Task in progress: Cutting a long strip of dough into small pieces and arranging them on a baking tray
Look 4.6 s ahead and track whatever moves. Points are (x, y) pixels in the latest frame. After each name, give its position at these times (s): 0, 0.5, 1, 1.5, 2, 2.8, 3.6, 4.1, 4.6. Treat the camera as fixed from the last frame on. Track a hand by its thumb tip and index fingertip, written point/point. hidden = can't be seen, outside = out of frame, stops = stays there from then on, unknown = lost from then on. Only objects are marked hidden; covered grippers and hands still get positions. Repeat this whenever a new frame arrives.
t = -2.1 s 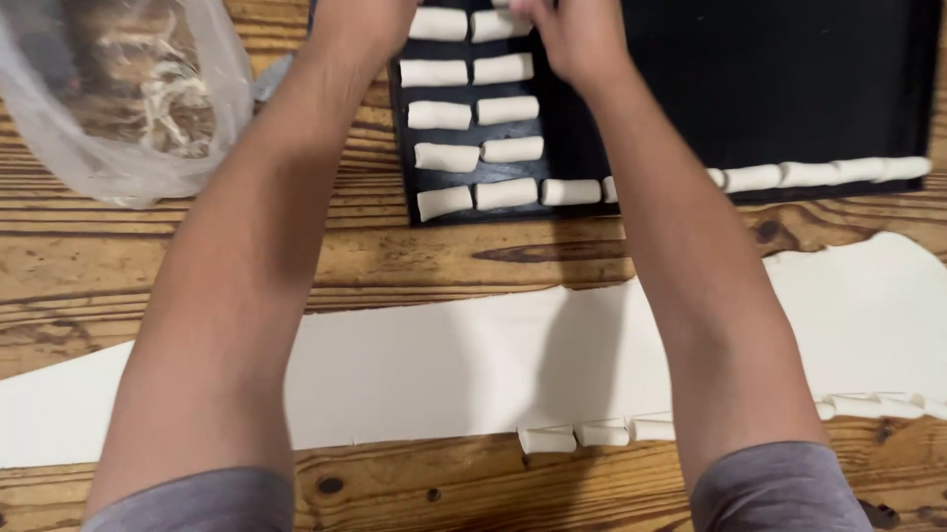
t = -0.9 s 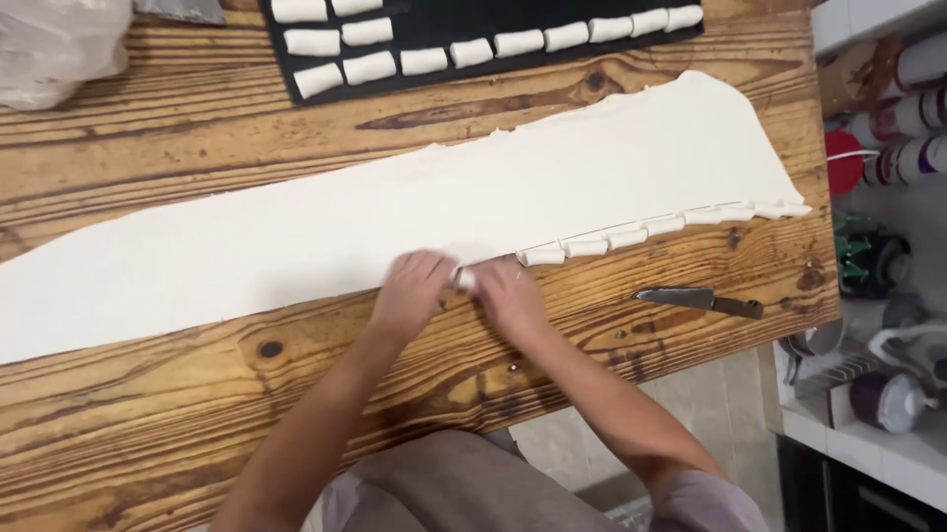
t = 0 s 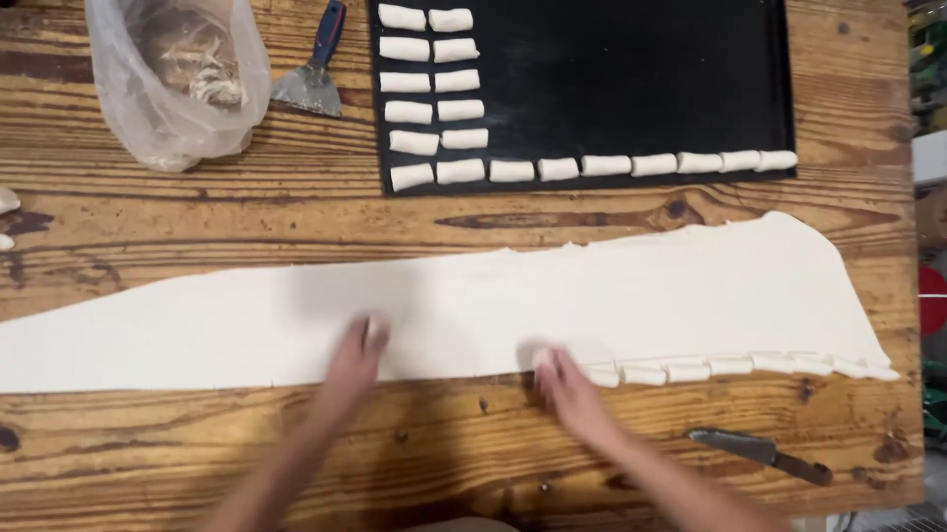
small dough roll: (599, 377) (599, 377) (599, 377) (595, 365) (462, 436) (402, 271) hidden hidden hidden
small dough roll: (644, 375) (644, 375) (644, 375) (641, 369) (593, 462) (593, 271) hidden hidden hidden
small dough roll: (688, 372) (688, 372) (688, 372) (688, 372) (688, 372) (688, 372) (688, 372) (688, 372) (567, 396)
small dough roll: (731, 366) (731, 366) (731, 366) (731, 366) (731, 366) (731, 366) (731, 366) (731, 366) (638, 378)
left hand: (382, 325)/(384, 316) (396, 77)/(395, 48) (434, 116)/(445, 107) (612, 407)/(630, 371) (498, 456)/(511, 424) (409, 268)/(412, 278) (388, 55)/(387, 70) (459, 387)/(475, 376) (497, 446)/(493, 408)
right hand: (542, 361)/(532, 360) (469, 45)/(483, 54) unknown

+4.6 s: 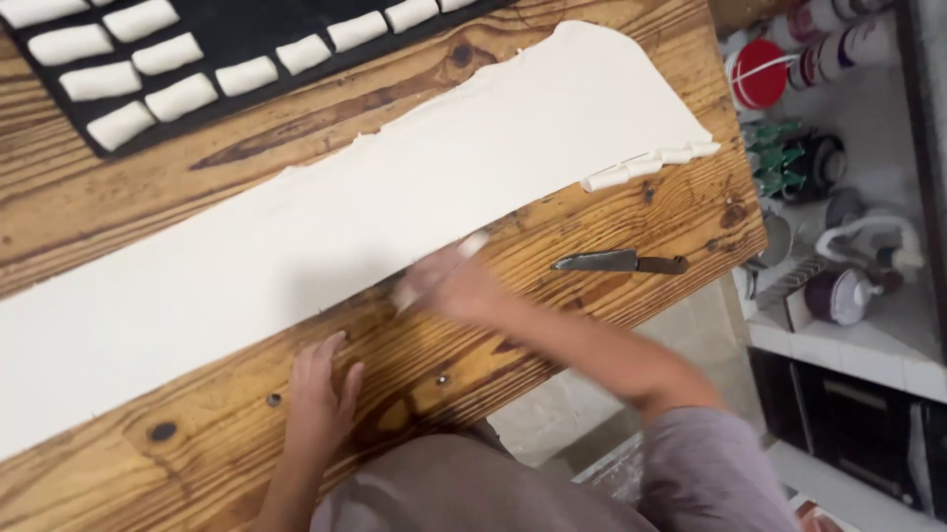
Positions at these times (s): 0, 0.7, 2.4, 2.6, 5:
small dough roll: (408, 293) (321, 383) (273, 387) (279, 379) hidden
small dough roll: (471, 245) (423, 348) hidden (423, 298) hidden
left hand: (358, 368)/(343, 336) (334, 388)/(326, 368) (280, 409)/(290, 391) (289, 387)/(285, 371) (85, 44)/(88, 42)
right hand: (424, 302)/(417, 307) (415, 357)/(407, 343) (345, 370)/(354, 347) (402, 332)/(413, 310) (231, 77)/(243, 85)

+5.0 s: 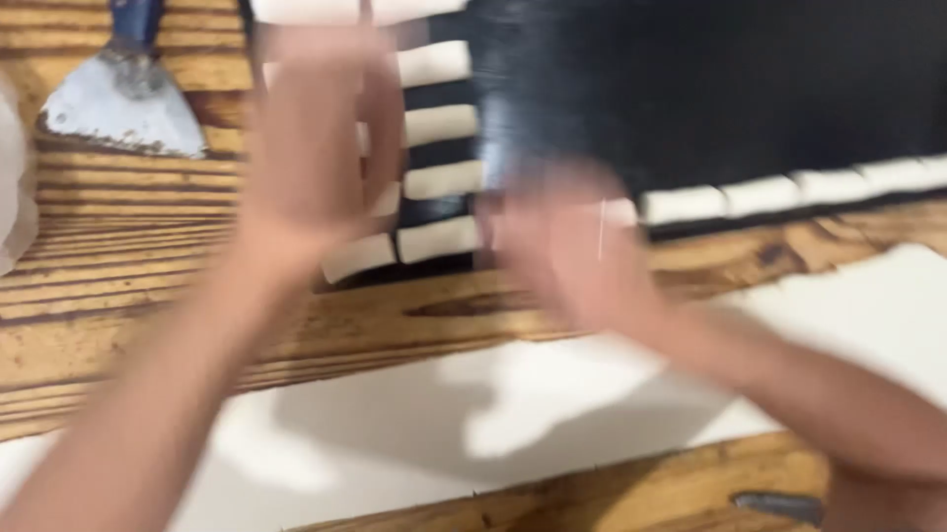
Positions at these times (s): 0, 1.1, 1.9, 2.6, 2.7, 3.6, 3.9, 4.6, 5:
small dough roll: hidden outside outside (478, 407) (526, 313) hidden hidden (533, 170) (533, 170)
small dough roll: hidden outside outside (676, 419) (700, 362) (618, 163) stops
small dough roll: hidden (930, 430) (930, 430) (930, 430) (930, 430) (930, 430) (936, 421) outside outside
small dough roll: hidden outside outside outside outside outside (855, 469) outside outside
left hand: (355, 168)/(364, 178) outside outside (499, 423)/(468, 382) (532, 331)/(537, 291) (479, 487)/(489, 453) outside outside outside
right hand: (505, 242)/(510, 249) outside outside (699, 456)/(672, 399) (712, 403)/(727, 348) (831, 454)/(824, 443) outside outside outside

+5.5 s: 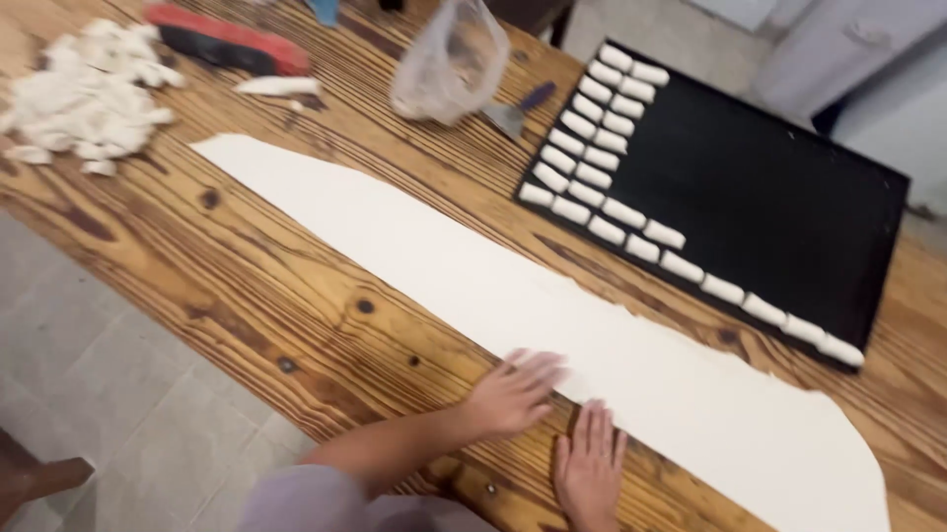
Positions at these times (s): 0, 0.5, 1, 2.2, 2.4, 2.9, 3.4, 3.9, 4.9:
long dough sheet: (547, 325) (547, 325) (547, 325) (547, 325) (547, 325) (547, 325) (547, 325) (490, 297) (455, 284)
small dough roll: (484, 432) (475, 426) (708, 262) (700, 257) stops
small dough roll: (565, 496) (563, 507) (751, 300) (741, 279) stops
left hand: (560, 409)/(571, 369) (472, 434)/(476, 432) (695, 266)/(712, 262) (442, 412)/(455, 379) (374, 443)/(389, 411) (191, 391)/(191, 352) (198, 241)/(204, 208) (215, 150)/(237, 130) (246, 194)/(275, 169)
right hand: (561, 439)/(587, 405) (559, 517)/(575, 499) (755, 305)/(763, 289) (479, 433)/(503, 398) (447, 422)/(479, 392) (319, 372)/(343, 337) (190, 245)/(206, 213) (230, 159)/(253, 135) (312, 156)/(361, 162)

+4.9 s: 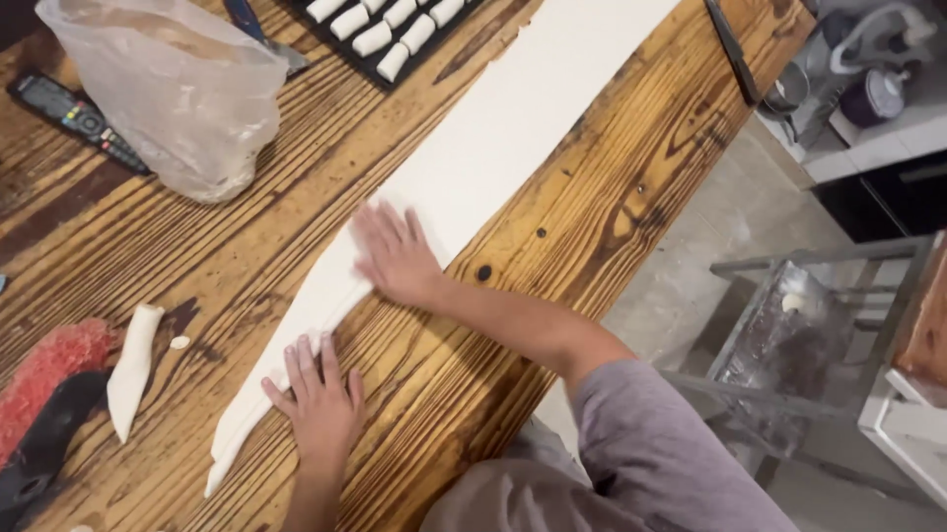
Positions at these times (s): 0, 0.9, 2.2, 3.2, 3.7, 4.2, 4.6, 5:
long dough sheet: (451, 185) (510, 134) (528, 86) (537, 68) (515, 98) (546, 63) (567, 40) (561, 39)
kitchen knife: (732, 52) (732, 52) (732, 52) (732, 52) (732, 52) (714, 74) (730, 47) (730, 47)
left hand: (354, 375)/(324, 337) (434, 283)/(407, 253) (541, 177)/(513, 146) (574, 114)/(565, 79) (577, 121)/(567, 88) (593, 118)/(582, 84) (634, 57)/(612, 31) (646, 35)/(625, 5)
right hand: (350, 261)/(354, 210) (454, 184)/(450, 145) (551, 127)/(535, 97) (602, 41)/(585, 21) (652, 19)/outside (732, 95)/(728, 77) (648, 36)/(627, 8) outside

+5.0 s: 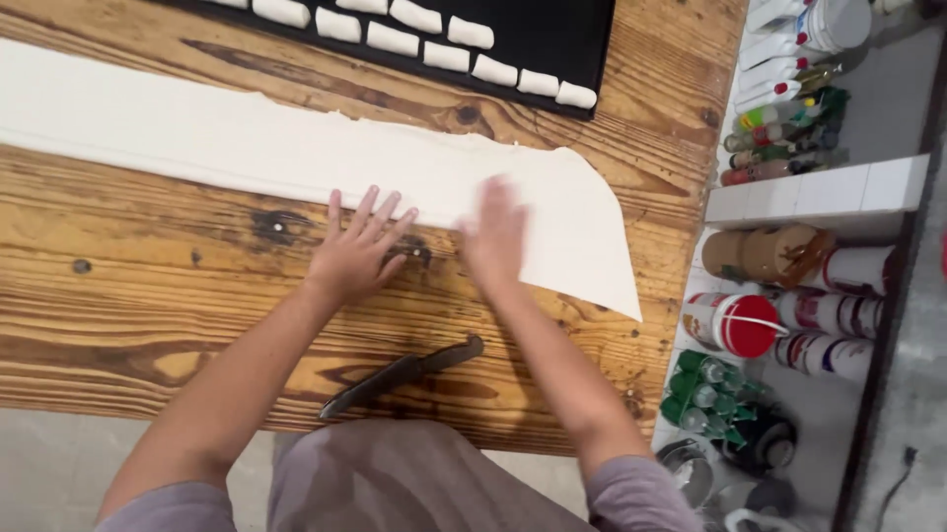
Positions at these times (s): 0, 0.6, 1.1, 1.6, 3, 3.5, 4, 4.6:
long dough sheet: (311, 155) (366, 165) (365, 171) (342, 173) hidden hidden (50, 89) (227, 152)
kitchen knife: (402, 374) (402, 374) (402, 374) (402, 374) outside outside outside (316, 210)
left hand: (409, 260)/(417, 213) (491, 262)/(504, 223) (527, 268)/(546, 229) (265, 229)/(249, 180) unknown
right hand: (464, 226)/(489, 190) (575, 226)/(604, 200) (576, 279)/(597, 247) (629, 258)/(658, 240) outside outside outside (413, 228)/(355, 209)

